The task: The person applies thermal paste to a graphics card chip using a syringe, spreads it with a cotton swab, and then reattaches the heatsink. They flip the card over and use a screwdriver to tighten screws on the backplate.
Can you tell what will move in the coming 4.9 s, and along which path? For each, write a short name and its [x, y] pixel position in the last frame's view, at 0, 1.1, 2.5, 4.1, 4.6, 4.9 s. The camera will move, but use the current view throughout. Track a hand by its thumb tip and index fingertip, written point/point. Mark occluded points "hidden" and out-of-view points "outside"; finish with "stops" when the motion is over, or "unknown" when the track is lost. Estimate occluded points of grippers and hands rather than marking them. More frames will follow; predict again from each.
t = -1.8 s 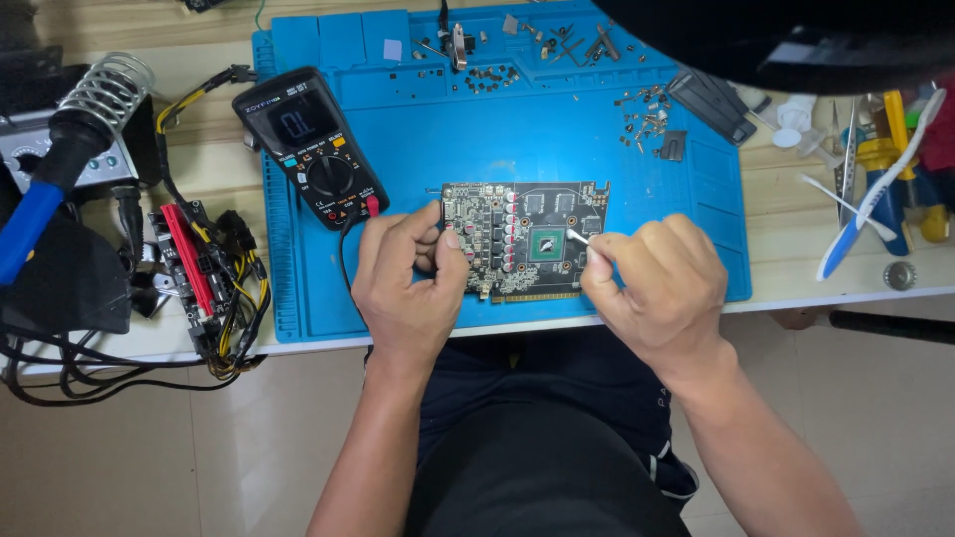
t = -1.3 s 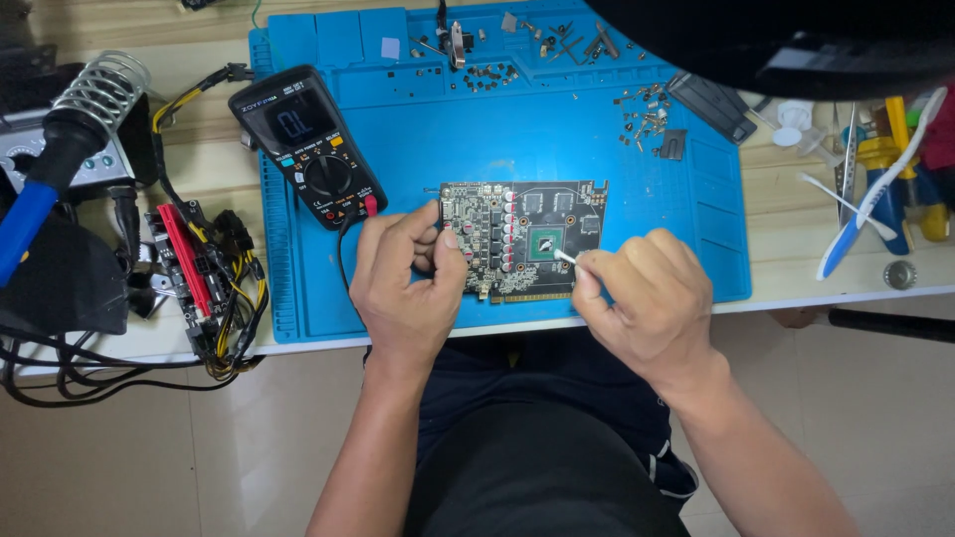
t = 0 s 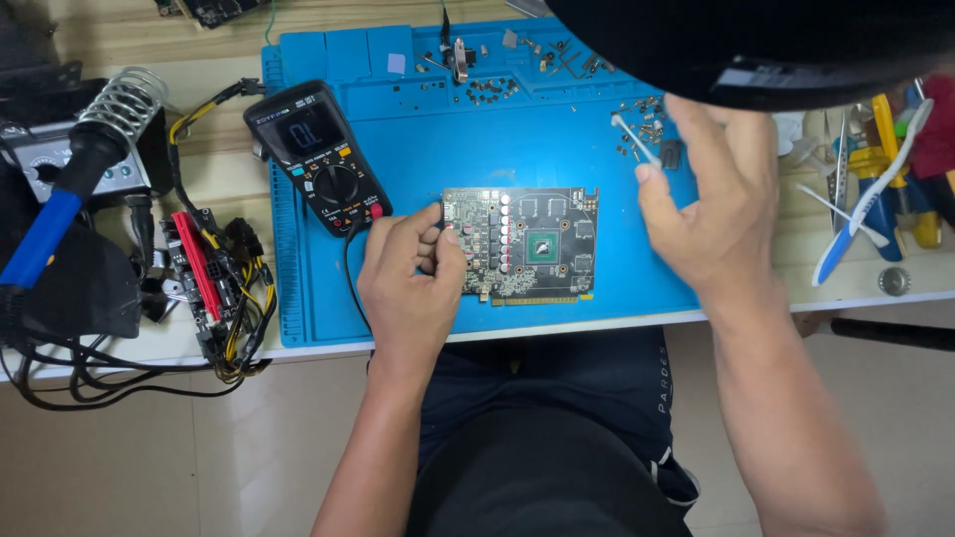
red cloth: [936, 143] [936, 143] [936, 143] outside outside [947, 119]
left hand: [447, 235]/[438, 208] [440, 237]/[444, 208] [440, 236]/[445, 209] [447, 234]/[429, 203] [441, 240]/[422, 220] [443, 237]/[430, 217]
right hand: [653, 167]/[666, 112] [556, 271]/[545, 254] [585, 257]/[550, 252] outside unknown

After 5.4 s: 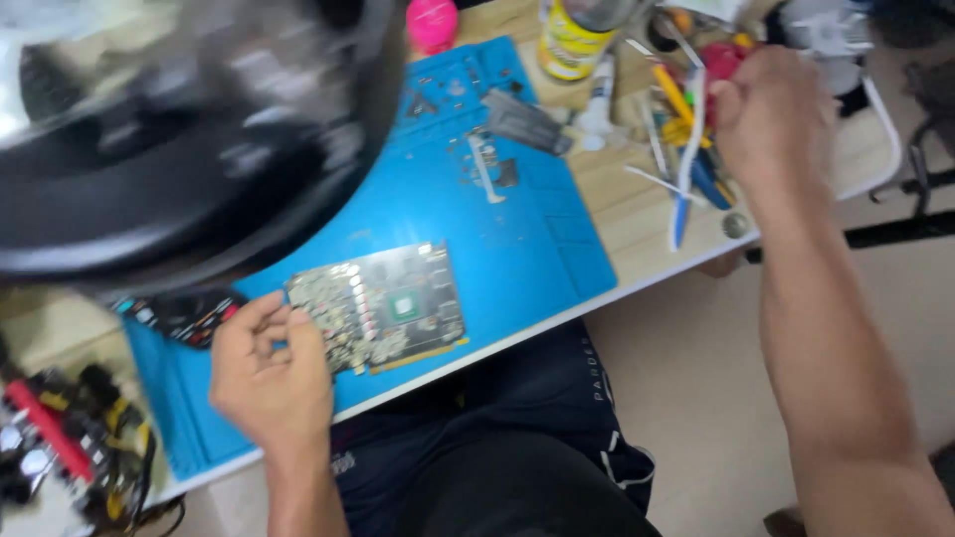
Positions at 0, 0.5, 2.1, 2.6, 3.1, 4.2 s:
heatsink with black fan shroud: [824, 37] [824, 37] hidden hidden [743, 213] [516, 346]
left hand: [293, 316]/[272, 294] [318, 325]/[292, 293] [388, 445]/[383, 428] [393, 442]/[389, 431] [537, 433]/[510, 334] [455, 358]/[480, 342]
right hand: [719, 81]/[737, 92] [811, 39]/[815, 52] unknown

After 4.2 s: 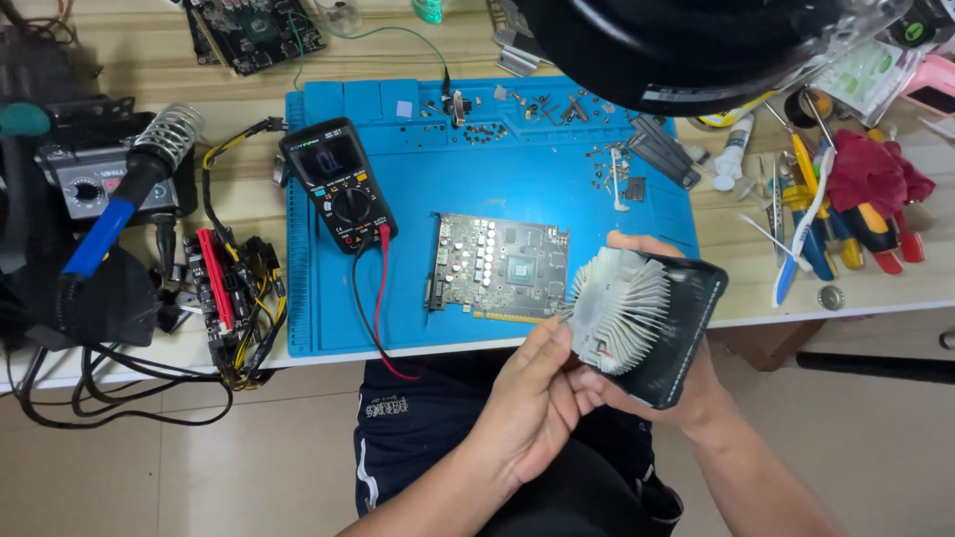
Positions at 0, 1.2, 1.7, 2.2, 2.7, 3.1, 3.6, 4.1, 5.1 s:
heatsink with black fan shroud: [645, 321] [591, 301] [593, 306] [591, 320] [595, 323] [592, 341] [542, 283] [512, 245] [505, 250]
left hand: [566, 325]/[586, 321] [529, 334]/[525, 325] [517, 333]/[513, 327] [519, 341]/[513, 325] [521, 339]/[512, 323] [501, 360]/[504, 354] [476, 307]/[473, 308] [465, 297]/[469, 279] [461, 300]/[448, 305]
right hand: [592, 384]/[638, 247] [576, 370]/[609, 240] [574, 374]/[606, 245] [568, 371]/[610, 247] [568, 373]/[613, 249] [571, 382]/[605, 264] [525, 349]/[537, 224] [506, 315]/[514, 188] [502, 321]/[507, 197]

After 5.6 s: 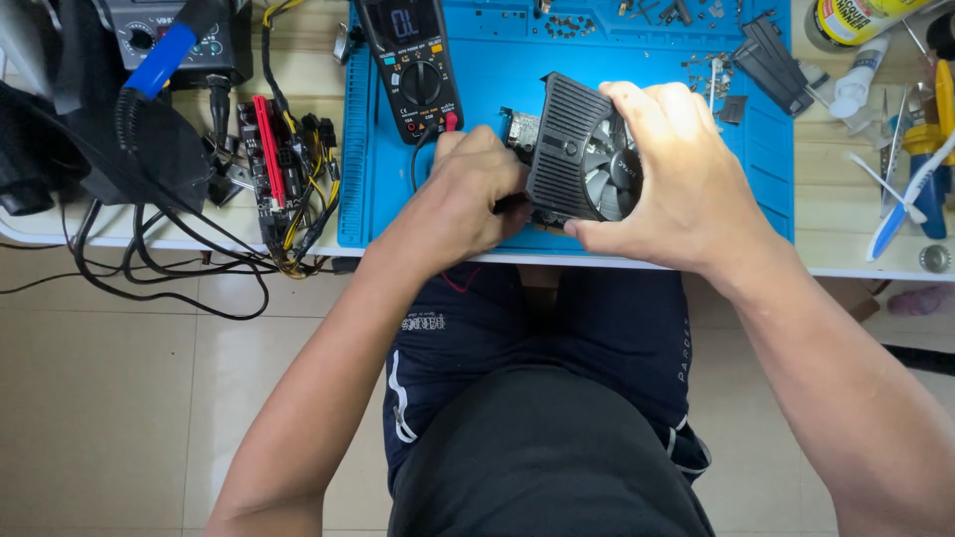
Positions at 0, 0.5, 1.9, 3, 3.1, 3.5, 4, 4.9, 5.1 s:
graphics card circuit board: [537, 169] [537, 169] [537, 169] [572, 183] [572, 182] [583, 180] [587, 106] [615, 195] [616, 226]
heatsink with black fan shroud: [586, 155] [584, 158] [637, 217] [654, 212] [654, 216] [652, 234] [632, 211] [648, 148] [648, 148]
left hand: [527, 212]/[522, 206] [525, 213]/[511, 203] [520, 233]/[528, 231] [517, 148]/[512, 132] [514, 158]/[507, 139] [517, 153]/[525, 117] [530, 126]/[513, 79] [602, 272]/[610, 262] [628, 316]/[637, 298]
right hand: [574, 234]/[605, 89] [577, 236]/[606, 95] [583, 253]/[662, 214] [672, 252]/[677, 239] [678, 258]/[676, 232] [668, 293]/[661, 269] [657, 266]/[668, 247] [658, 297]/[666, 276] [660, 305]/[617, 288]

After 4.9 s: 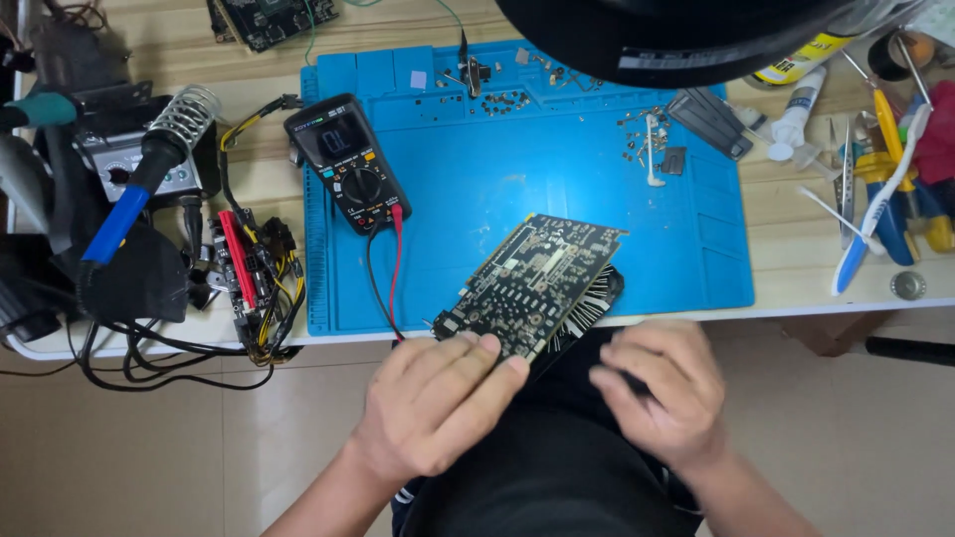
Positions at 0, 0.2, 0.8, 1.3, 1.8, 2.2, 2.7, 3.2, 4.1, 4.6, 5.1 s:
graphics card circuit board: [533, 288] [548, 306] [574, 315] [580, 318] [552, 335] [528, 354] [537, 313] [537, 295] stops
left hand: [518, 370]/[520, 364] [548, 410]/[552, 395] [512, 376]/[496, 309] [509, 303]/[508, 268] [496, 336]/[493, 351] [482, 350]/[484, 356] [481, 315]/[482, 324] [487, 297]/[490, 285] [489, 293]/[482, 266] [484, 261]/[479, 235] [485, 261]/[482, 239]
right hand: [595, 372]/[603, 349] [589, 387]/[561, 361] [594, 373]/[583, 330] [602, 374]/[591, 344] [599, 373]/[591, 377] [583, 395]/[578, 399] [592, 360]/[611, 319] [590, 334]/[600, 290] stops

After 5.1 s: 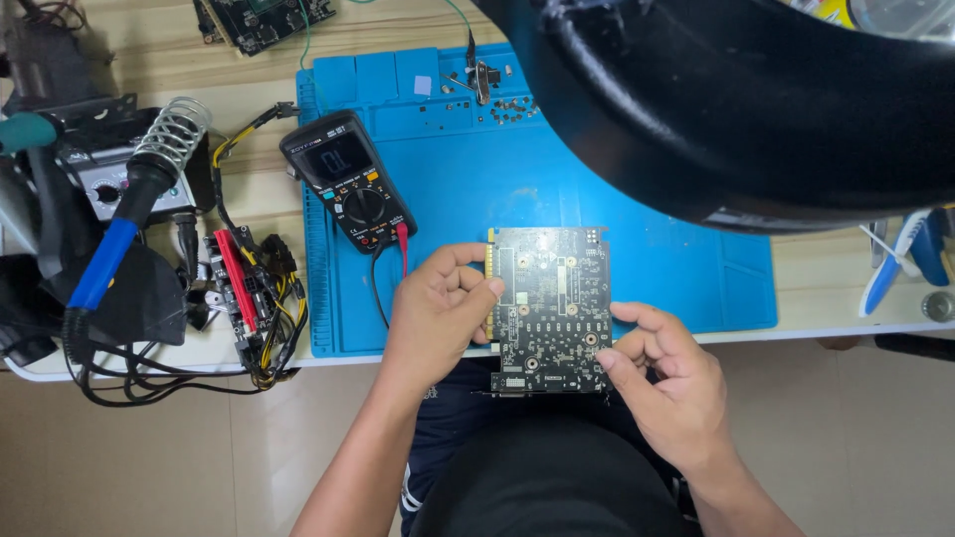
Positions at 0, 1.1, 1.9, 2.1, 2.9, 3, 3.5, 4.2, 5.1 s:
left hand: [497, 282]/[493, 256] [498, 276]/[495, 249] [497, 275]/[493, 247] [496, 274]/[493, 247] [499, 275]/[493, 249] [498, 274]/[493, 249] [491, 267]/[488, 246] [459, 269]/[453, 253] [511, 166]/[510, 143]
right hand: [606, 353]/[615, 308] [597, 307]/[611, 249] [597, 307]/[612, 249] [600, 305]/[615, 247] [603, 302]/[613, 248] [602, 302]/[613, 247] [615, 297]/[620, 247] [769, 284]/[775, 259] [931, 94]/[931, 103]

